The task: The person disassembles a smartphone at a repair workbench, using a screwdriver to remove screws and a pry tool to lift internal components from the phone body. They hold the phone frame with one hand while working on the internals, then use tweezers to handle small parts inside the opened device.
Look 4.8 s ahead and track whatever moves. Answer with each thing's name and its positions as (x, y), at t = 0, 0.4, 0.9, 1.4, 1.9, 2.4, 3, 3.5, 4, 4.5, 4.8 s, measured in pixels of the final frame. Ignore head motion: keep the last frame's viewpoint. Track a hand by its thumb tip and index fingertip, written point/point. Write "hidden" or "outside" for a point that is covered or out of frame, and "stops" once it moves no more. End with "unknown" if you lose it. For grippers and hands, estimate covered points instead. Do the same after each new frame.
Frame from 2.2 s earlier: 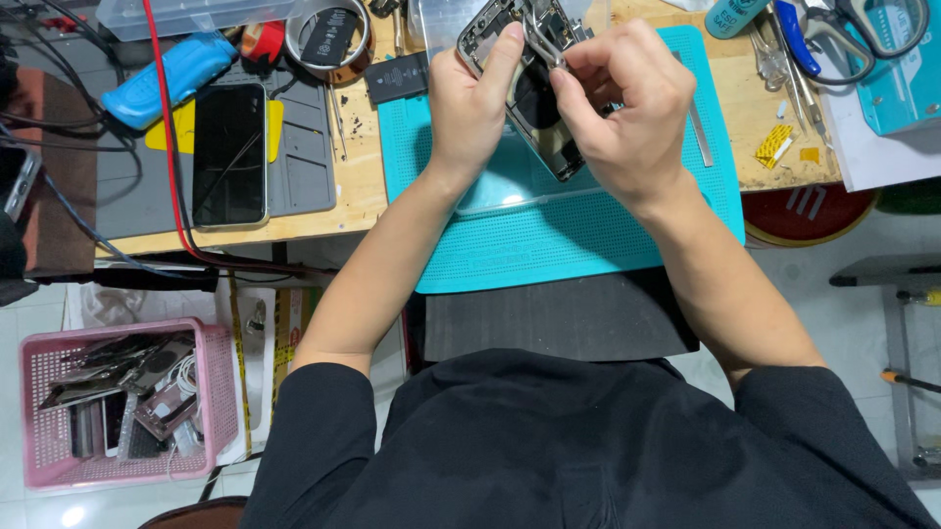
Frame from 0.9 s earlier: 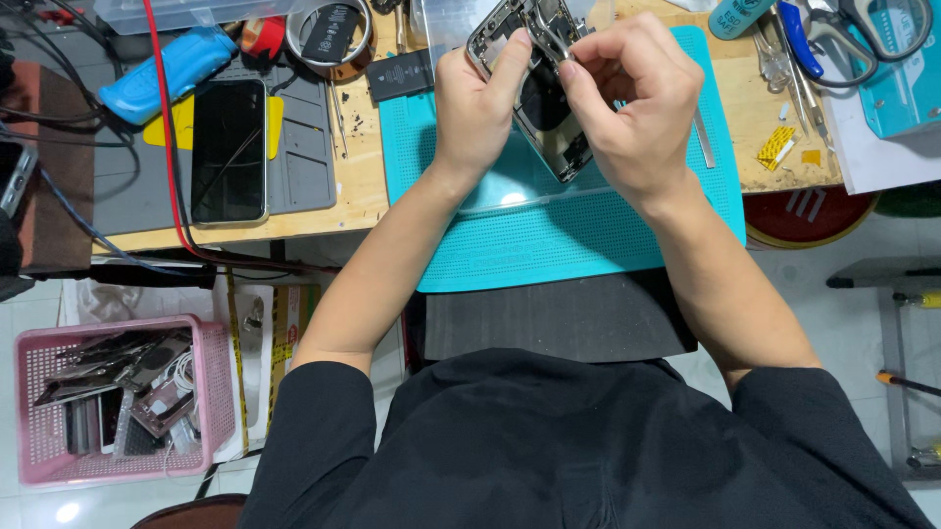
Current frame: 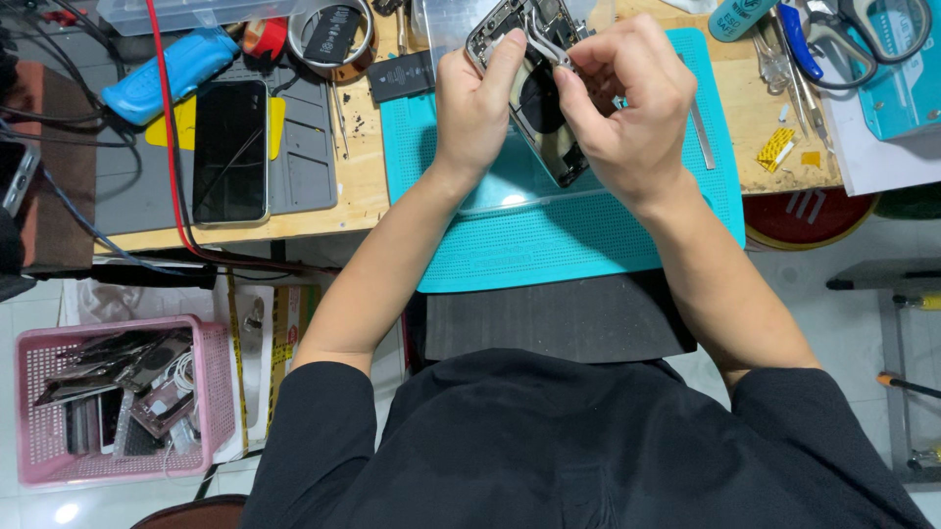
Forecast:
curved metal tweezers: (562, 57) (561, 58) (571, 39) (575, 42) (577, 45) (583, 41) (582, 41) (580, 36) (585, 38) (600, 40) (591, 68)
left hand: (517, 36)/(527, 75) (509, 33)/(530, 65) (511, 34)/(533, 58) (513, 34)/(535, 59) (512, 34)/(533, 60) (513, 35)/(534, 59) (510, 36)/(532, 59) (513, 36)/(535, 61) (513, 34)/(535, 58) (509, 34)/(531, 61) (513, 34)/(516, 82)
right hand: (567, 72)/(580, 69) (565, 69)/(577, 61) (576, 56)/(588, 56) (578, 58)/(588, 60) (581, 58)/(590, 66) (589, 48)/(590, 51) (588, 47)/(589, 52) (586, 41)/(585, 47) (593, 43)/(591, 51) (593, 50)/(607, 51) (574, 68)/(594, 63)

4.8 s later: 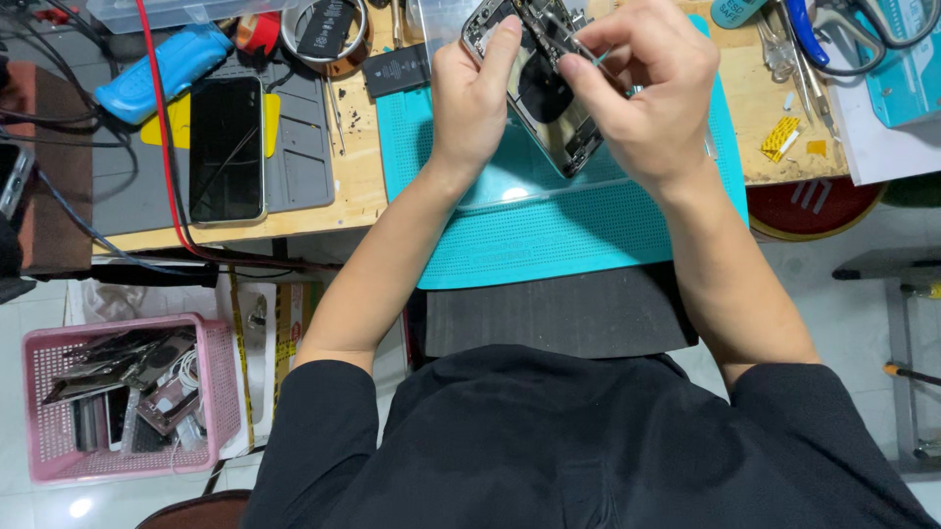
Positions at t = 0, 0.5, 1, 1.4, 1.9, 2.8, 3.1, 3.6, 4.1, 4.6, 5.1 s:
opened smartphone body: (544, 75) (549, 67) (554, 51) (556, 51) (553, 34) (539, 24) (534, 27) (549, 35) (385, 14) (347, 59) (518, 57)
curved metal tweezers: (591, 57) (605, 34) (607, 35) (601, 49) (574, 51) (549, 29) (557, 28) (611, 20) (610, 16) (609, 12) (608, 9)
left hand: (511, 24)/(515, 73) (525, 40)/(542, 42) (529, 44)/(545, 33) (538, 54)/(548, 40) (554, 83)/(551, 19) (554, 88)/outside (556, 85)/(526, 3) (548, 82)/outside (371, 55)/outside (324, 96)/(313, 35) (501, 122)/(496, 40)
right hand: (574, 58)/(594, 53) (599, 42)/(606, 30) (603, 45)/(610, 16) (598, 61)/(599, 31) (557, 51)/(562, 28) (564, 39)/(562, 26) (583, 42)/(578, 30) (627, 38)/(628, 26) unknown

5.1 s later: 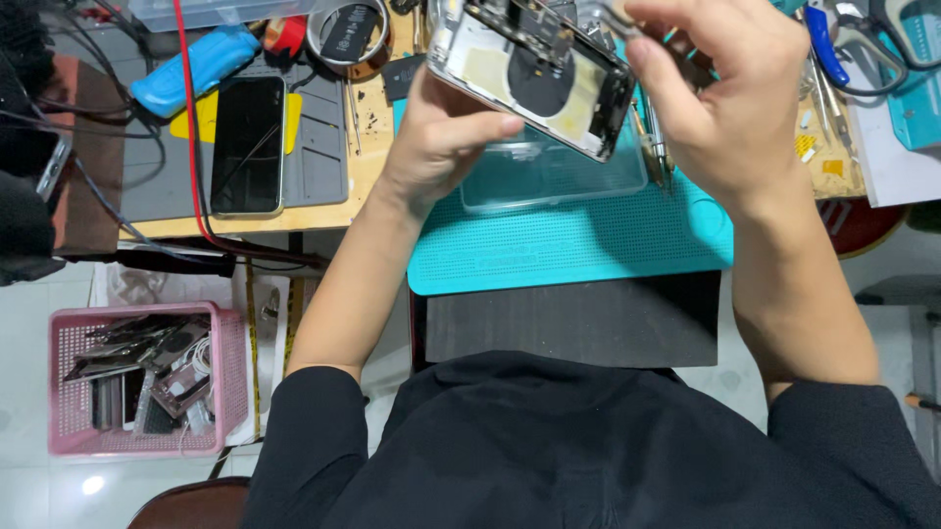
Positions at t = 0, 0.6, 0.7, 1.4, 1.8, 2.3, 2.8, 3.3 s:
opened smartphone body: (535, 66) (573, 87) (573, 87) (564, 81) (562, 81) (553, 83) (558, 82) (562, 86)
curved metal tweezers: (625, 22) (594, 76) (592, 80) (586, 92) (585, 93) (564, 90) (580, 91) (580, 93)
left hand: (515, 129)/(514, 49) (578, 155)/(539, 18) (578, 155)/(537, 19) (582, 154)/(532, 28) (582, 149)/(531, 29) (577, 144)/(528, 38) (580, 152)/(527, 31) (582, 156)/(528, 29)
right hand: (653, 59)/(643, 25) (598, 96)/(605, 70) (594, 95)/(604, 71) (583, 102)/(592, 83) (580, 99)/(586, 80) (575, 91)/(578, 84) (578, 102)/(587, 83) (579, 102)/(586, 85)

